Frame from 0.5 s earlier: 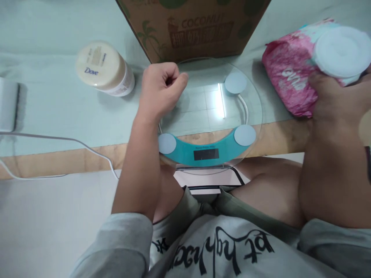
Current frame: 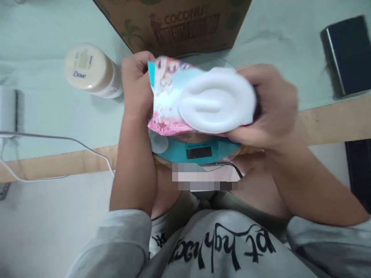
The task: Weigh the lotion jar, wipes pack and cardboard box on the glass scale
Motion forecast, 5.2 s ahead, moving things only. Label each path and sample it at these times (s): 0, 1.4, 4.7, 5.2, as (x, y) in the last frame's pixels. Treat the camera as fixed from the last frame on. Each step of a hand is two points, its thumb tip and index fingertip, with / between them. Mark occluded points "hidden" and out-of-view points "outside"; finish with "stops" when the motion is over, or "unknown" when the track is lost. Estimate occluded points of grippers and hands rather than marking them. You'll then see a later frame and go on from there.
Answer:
pink wet wipes pack: (202, 98) (311, 77) stops
Dove lotion jar: (93, 71) (93, 71) (182, 73) (211, 108)
left hand: (172, 59)/(150, 79) (139, 53)/(139, 82) (191, 125)/(157, 53) (178, 94)/(172, 89)
right hand: (213, 133)/(216, 83) (273, 77)/(249, 74) unknown

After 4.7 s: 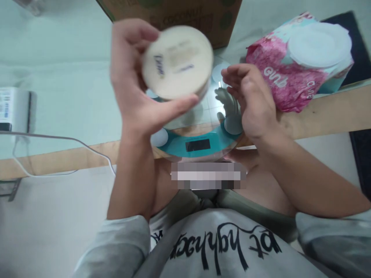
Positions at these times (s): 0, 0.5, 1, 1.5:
Dove lotion jar: (177, 65) (207, 100) stops
left hand: (185, 110)/(153, 45) (173, 83)/(169, 83) (187, 88)/(170, 97) (181, 111)/(186, 73)

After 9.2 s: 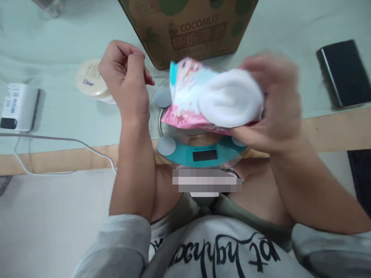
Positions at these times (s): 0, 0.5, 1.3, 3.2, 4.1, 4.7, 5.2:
pink wet wipes pack: (213, 99) (210, 108) (294, 76) stops
Dove lotion jar: (95, 80) (95, 80) hidden (105, 78) (202, 96) stops
left hand: (132, 61)/(141, 61) (156, 97)/(156, 107) (120, 65)/(111, 86) (123, 87)/(87, 55) (174, 85)/(154, 103) (174, 91)/(160, 104) (186, 100)/(184, 77)
right hand: (227, 119)/(238, 65) (249, 99)/(244, 91) (286, 76)/(276, 99) (219, 123)/(214, 109) (234, 113)/(222, 108) stops

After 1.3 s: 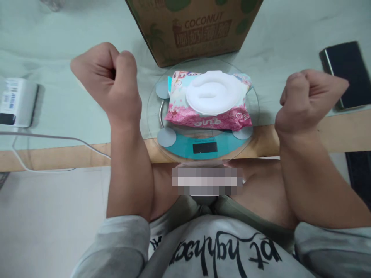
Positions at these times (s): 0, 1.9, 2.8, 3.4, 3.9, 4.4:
Dove lotion jar: hidden (105, 74) (203, 94) (203, 94) (203, 94) (198, 89)
left hand: (121, 60)/(111, 81) (123, 83)/(86, 49) (176, 82)/(155, 100) (175, 88)/(161, 101) (188, 96)/(186, 73) (207, 122)/(192, 55)
right hand: (291, 74)/(280, 97) (221, 121)/(216, 107) (236, 112)/(224, 107) stops

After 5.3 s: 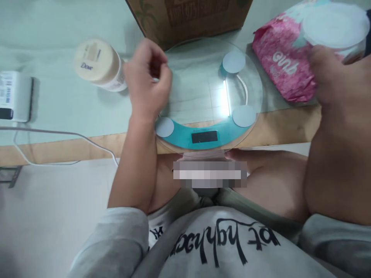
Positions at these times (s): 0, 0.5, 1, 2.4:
pink wet wipes pack: (307, 48) (289, 52) (249, 60) (211, 95)
left hand: (177, 61)/(160, 65) (191, 80)/(176, 78) (158, 28)/(145, 50) (170, 63)/(164, 80)

